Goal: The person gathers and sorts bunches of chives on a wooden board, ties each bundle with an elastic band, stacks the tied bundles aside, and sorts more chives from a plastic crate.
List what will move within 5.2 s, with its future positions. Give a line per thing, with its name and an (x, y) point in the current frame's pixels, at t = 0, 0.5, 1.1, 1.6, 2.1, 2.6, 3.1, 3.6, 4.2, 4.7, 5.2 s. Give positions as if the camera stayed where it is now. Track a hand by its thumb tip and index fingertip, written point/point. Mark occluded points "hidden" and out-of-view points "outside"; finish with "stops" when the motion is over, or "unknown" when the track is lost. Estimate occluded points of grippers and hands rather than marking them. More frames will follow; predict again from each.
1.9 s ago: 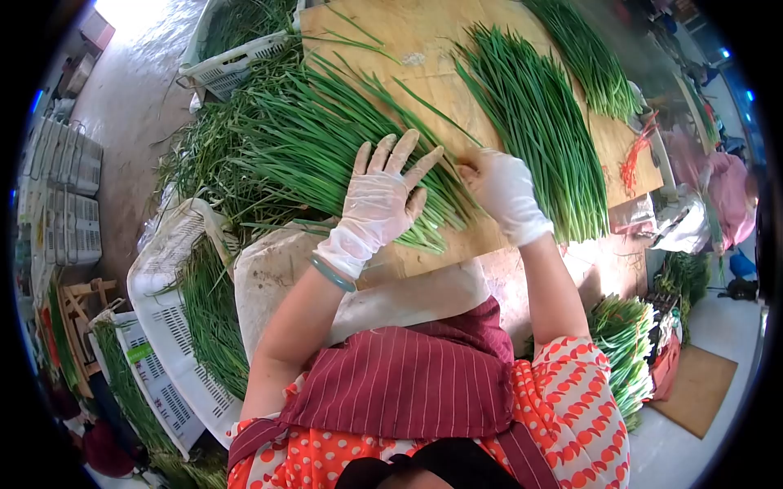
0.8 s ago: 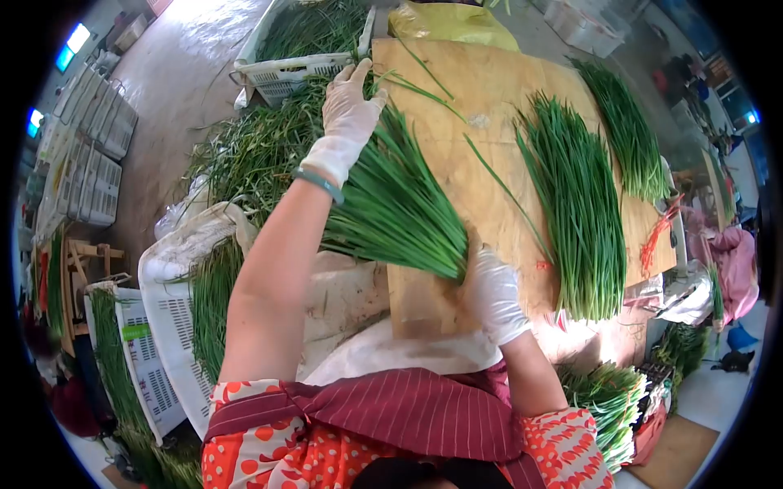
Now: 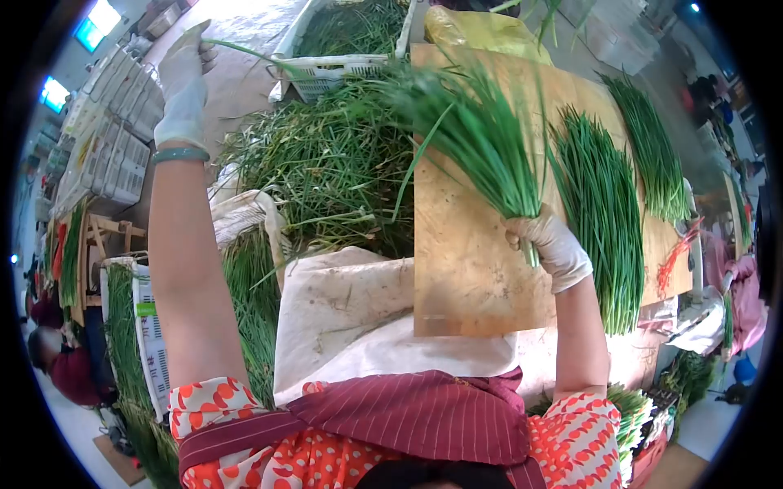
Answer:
bunch of green chives: (483, 141) (514, 147) (474, 201) (482, 207) (459, 234) (456, 229) (455, 231) (449, 227) (457, 230) (465, 235) (461, 243)
left hand: (198, 28)/(207, 23) (230, 92)/(235, 72) (483, 286)/(498, 261) (477, 300)/(479, 284) (472, 254)/(481, 242) (471, 256)/(478, 243) (473, 258)/(479, 246) (469, 256)/(478, 244) (474, 256)/(471, 244) (460, 257)/(472, 248) (446, 264)/(468, 251)
right hand: (506, 229)/(503, 205) (521, 198)/(517, 201) (496, 270)/(488, 275) (491, 289)/(486, 271) (501, 302)/(500, 270) (512, 262)/(513, 254) (516, 286)/(516, 277) (496, 254)/(498, 241) (569, 371)/(564, 368) (602, 216)/(582, 188) (561, 259)/(563, 254)

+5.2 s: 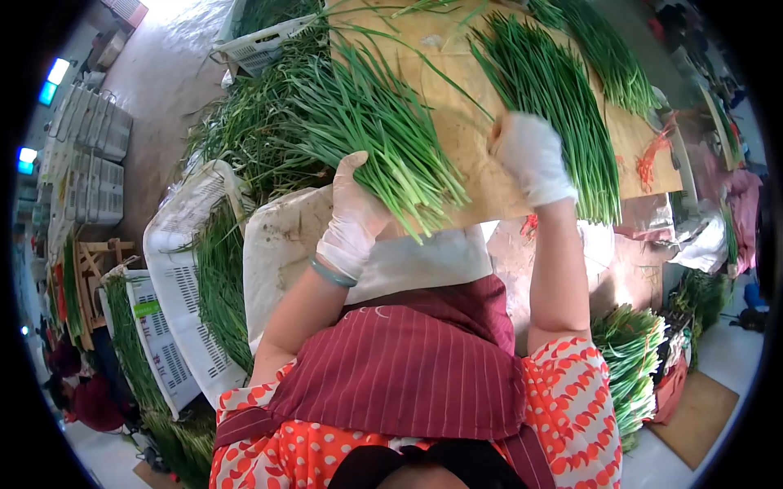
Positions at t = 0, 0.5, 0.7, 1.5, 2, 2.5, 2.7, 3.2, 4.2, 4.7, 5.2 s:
bunch of green chives: (373, 132) (370, 133) (370, 130) (369, 135) (369, 129) (356, 119) (355, 113) (360, 94) (406, 55) (338, 20) (265, 78)
left hand: (360, 154)/(387, 141) (365, 154)/(391, 141) (367, 153)/(391, 142) (364, 154)/(389, 140) (362, 153)/(386, 142) (370, 153)/(394, 139) (365, 148)/(391, 130) (405, 185)/(430, 178) (428, 120)/(402, 80) (421, 126)/(406, 96) (319, 78)/(327, 65)
right hand: (498, 135)/(501, 132) (454, 203)/(450, 180) (441, 187)/(443, 174) (438, 210)/(436, 204) (447, 193)/(439, 179) (391, 180)/(418, 149) (380, 199)/(411, 130) (450, 133)/(441, 92) (393, 143)/(396, 126) (406, 139)/(417, 103) (430, 144)/(432, 111)

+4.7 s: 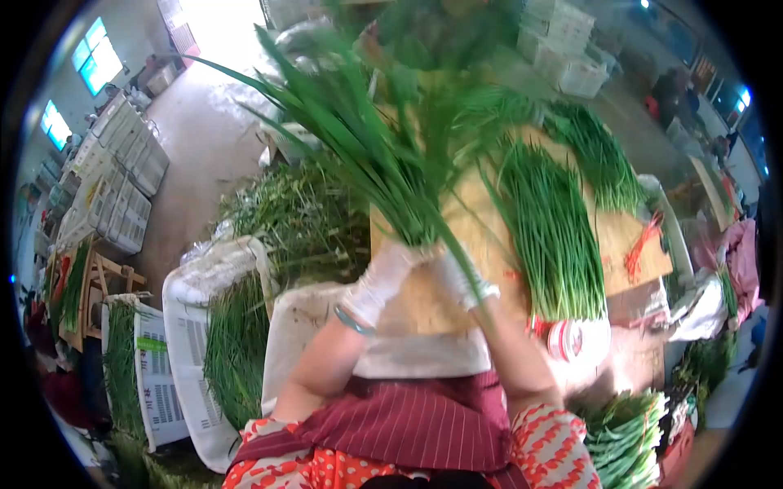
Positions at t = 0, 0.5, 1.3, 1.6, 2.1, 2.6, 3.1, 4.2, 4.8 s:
bunch of green chives: (385, 153) (329, 195) (298, 202) (300, 203) (319, 204) (370, 197) (350, 241) (353, 189) (396, 212)
left hand: (441, 251)/(431, 224) (370, 205)/(375, 193) (345, 209)/(345, 203) (347, 219)/(347, 199) (373, 238)/(377, 222) (374, 246)/(389, 246) (360, 236)/(372, 233) (385, 205)/(383, 187) (324, 264)/(336, 251)
right hand: (426, 257)/(438, 228) (445, 264)/(449, 239) (416, 214)/(427, 191) (386, 249)/(391, 232) (379, 274)/(396, 229) (421, 238)/(428, 219) (419, 296)/(417, 272) (410, 272)/(425, 235) (451, 269)/(458, 244)

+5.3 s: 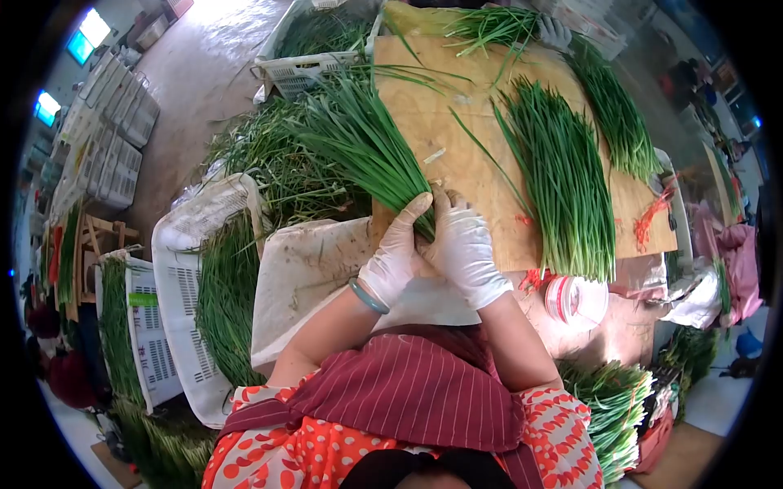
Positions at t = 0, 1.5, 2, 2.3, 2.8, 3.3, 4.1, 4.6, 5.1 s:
bunch of green chives: (373, 153) (385, 154) (385, 160) (379, 162) (369, 168) (363, 172) (369, 172) (369, 177) (358, 173)
thin chive leaf: hidden hidden hidden hidden hidden hidden hidden (434, 151) (457, 173)
left hand: (433, 196)/(444, 186) (426, 211)/(438, 193) (429, 208)/(434, 188) (429, 207)/(435, 191) (405, 191)/(418, 187) (390, 187)/(404, 185) (392, 191)/(412, 173) (382, 190)/(403, 177) (370, 185)/(394, 172)
right hand: (425, 235)/(441, 192) (418, 180)/(432, 178) (424, 174)/(429, 173) (418, 175)/(429, 172) (468, 226)/(463, 228) (441, 161)/(445, 145) (437, 206)/(435, 201) (448, 175)/(454, 162) (462, 265)/(455, 263)

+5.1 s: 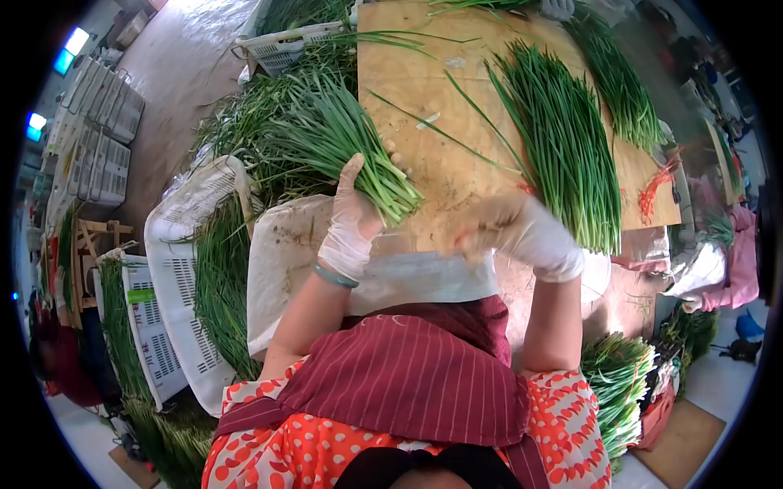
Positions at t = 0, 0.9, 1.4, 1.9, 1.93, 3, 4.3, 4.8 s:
bunch of green chives: (343, 144) (343, 130) (365, 135) (386, 94) (381, 107) (370, 149) (226, 158) (291, 127)
thin chive leaf: (440, 132) (440, 132) (440, 132) (440, 132) (440, 132) (440, 132) (317, 97) hidden
left hand: (357, 157)/(382, 141) (394, 162)/(404, 137) (402, 168)/(411, 148) (439, 182)/(451, 164) (437, 179)/(449, 164) (407, 185)/(423, 169) (231, 169)/(247, 146) (329, 137)/(337, 124)
right hand: (461, 241)/(452, 239) (417, 180)/(430, 160) (441, 201)/(448, 194) (460, 179)/(467, 163) (456, 189)/(462, 167) (453, 174)/(459, 164) (368, 120)/(372, 124) (406, 100)/(411, 94)

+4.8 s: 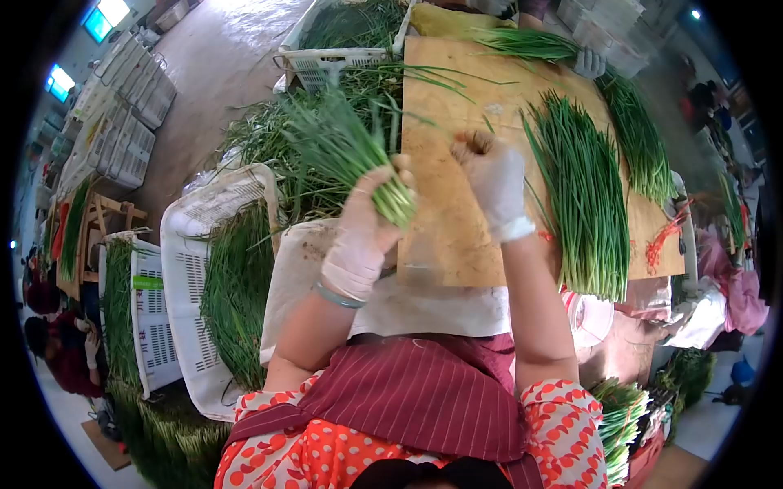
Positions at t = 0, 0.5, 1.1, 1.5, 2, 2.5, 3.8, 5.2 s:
bunch of green chives: (349, 153) (399, 176) (379, 185) (369, 179) (377, 184) (337, 184) (451, 75) (607, 211)
left hand: (385, 169)/(392, 157) (444, 239)/(449, 236) (411, 283)/(416, 263) (412, 273)/(415, 264) (414, 282)/(415, 283) (354, 244)/(367, 224) (502, 170)/(478, 107) (646, 232)/(656, 208)
right hand: (458, 145)/(461, 139) (468, 211)/(471, 192) (460, 108)/(460, 110) (378, 117)/(376, 115) (403, 73)/(398, 51) (445, 48)/(457, 42) (480, 197)/(515, 128) (607, 233)/(634, 224)

